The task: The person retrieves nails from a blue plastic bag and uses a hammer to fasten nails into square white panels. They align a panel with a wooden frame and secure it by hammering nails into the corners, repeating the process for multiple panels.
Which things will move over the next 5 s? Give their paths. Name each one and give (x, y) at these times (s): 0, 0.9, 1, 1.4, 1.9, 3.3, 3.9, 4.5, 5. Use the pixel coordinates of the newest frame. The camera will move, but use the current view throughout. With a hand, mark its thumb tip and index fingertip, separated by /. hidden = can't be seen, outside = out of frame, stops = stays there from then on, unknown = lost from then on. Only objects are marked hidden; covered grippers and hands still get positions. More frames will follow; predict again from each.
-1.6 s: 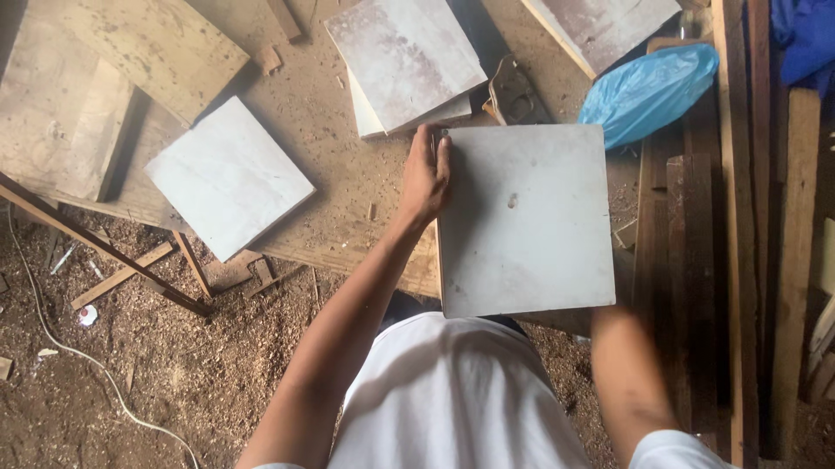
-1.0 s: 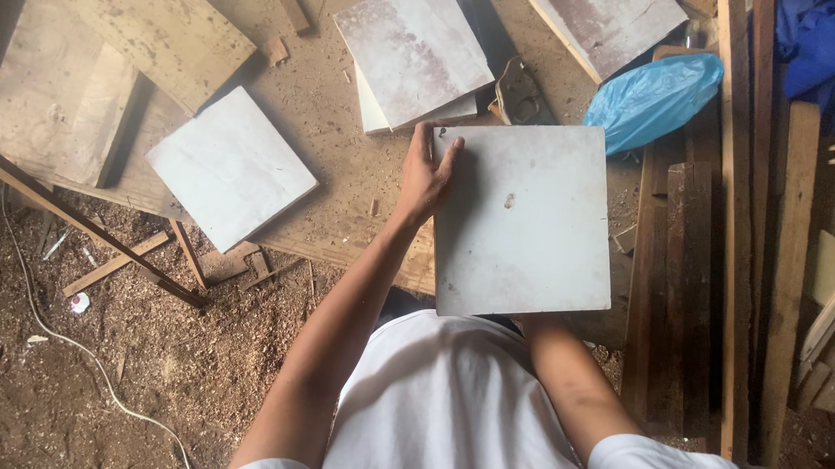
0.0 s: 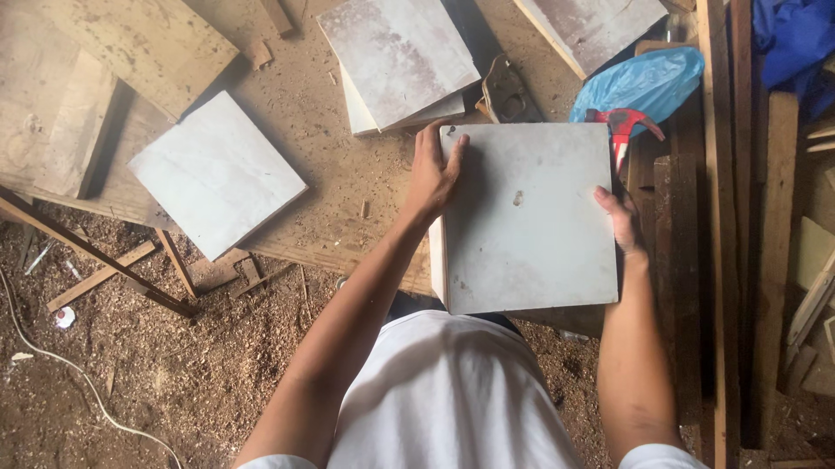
square white panel with corner nail: (528, 216) (530, 217) (532, 210) (527, 216) (528, 218) (521, 219) (512, 221) (499, 215) (513, 213)
left hand: (464, 138)/(443, 118) (461, 137)/(434, 119) (462, 144)/(434, 129) (511, 195)/(504, 160) (518, 197)/(504, 138) (441, 145)/(438, 123) (440, 143)/(439, 123) (433, 141)/(433, 119) (454, 148)/(433, 114)
right hand: (603, 194)/(593, 179) (593, 187)/(596, 163) (595, 186)/(598, 164) (587, 190)/(591, 169) (600, 186)/(601, 167) (612, 175)/(597, 168) (566, 216)/(540, 212) (591, 189)/(562, 185) (578, 189)/(578, 204)

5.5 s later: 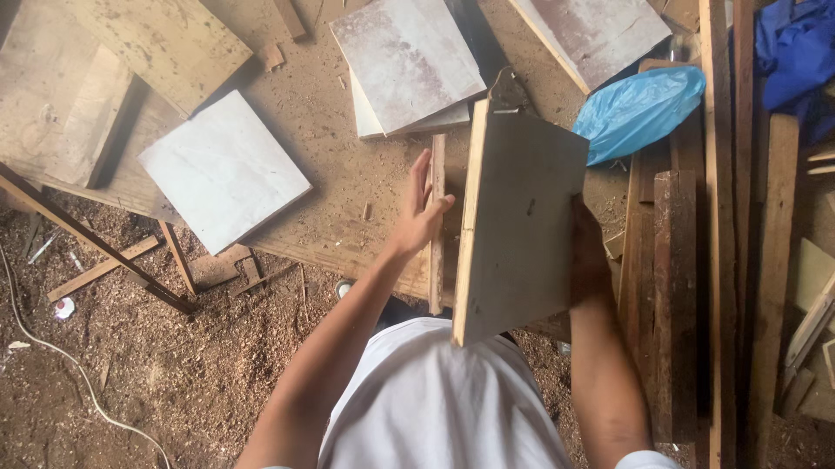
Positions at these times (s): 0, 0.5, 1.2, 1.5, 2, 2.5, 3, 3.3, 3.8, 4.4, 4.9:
square white panel with corner nail: (524, 219) (421, 193) (440, 196) (444, 196) (443, 197) (441, 198) (548, 213) (549, 231) (572, 228) (536, 196) (501, 203)
square white panel: (226, 172) (226, 172) (226, 172) (215, 176) (236, 143) (341, 48) (408, 84) (381, 88) (450, 150) (484, 280) (456, 287)
square white panel: (437, 224) (423, 306) (440, 231) stops
left hand: (454, 203)/(425, 148) (420, 246)/(411, 205) (221, 242)/(184, 261) (225, 237)/(211, 255) (251, 190)/(242, 191) (329, 120)/(326, 108) (367, 129)/(360, 109) (336, 121)/(313, 106) (420, 208)/(414, 197) (496, 286)/(501, 274) (486, 321)/(485, 277)
right hand: (577, 194)/(550, 193) (502, 173)/(486, 173) (508, 172)/(502, 173) (511, 172)/(505, 173) (510, 174)/(503, 174) (517, 183)/(507, 178) (608, 235)/(595, 231) (609, 254)/(589, 252) (635, 252)/(612, 240) (620, 207)/(606, 198) (579, 198)/(569, 192)

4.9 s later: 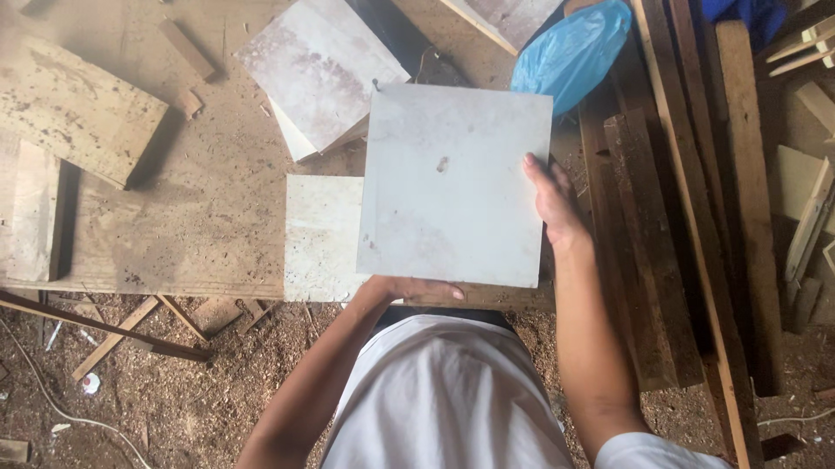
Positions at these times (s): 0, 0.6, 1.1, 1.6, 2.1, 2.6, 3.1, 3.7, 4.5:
square white panel: (416, 279) (396, 291) hidden hidden hidden hidden hidden hidden hidden
left hand: (464, 304)/(459, 261) (396, 275)/(411, 236) (365, 175)/(385, 159) (378, 188)/(401, 189) (373, 185)/(398, 187) (367, 178)/(391, 180) (372, 177)/(397, 182) (304, 218)/(267, 216) (356, 214)/(341, 189)
right hand: (525, 159)/(520, 154) (533, 165)/(514, 163) (540, 170)/(524, 166) (532, 151)/(528, 149) (456, 122)/(479, 91) (417, 107)/(446, 92) (425, 104)/(458, 92) stops

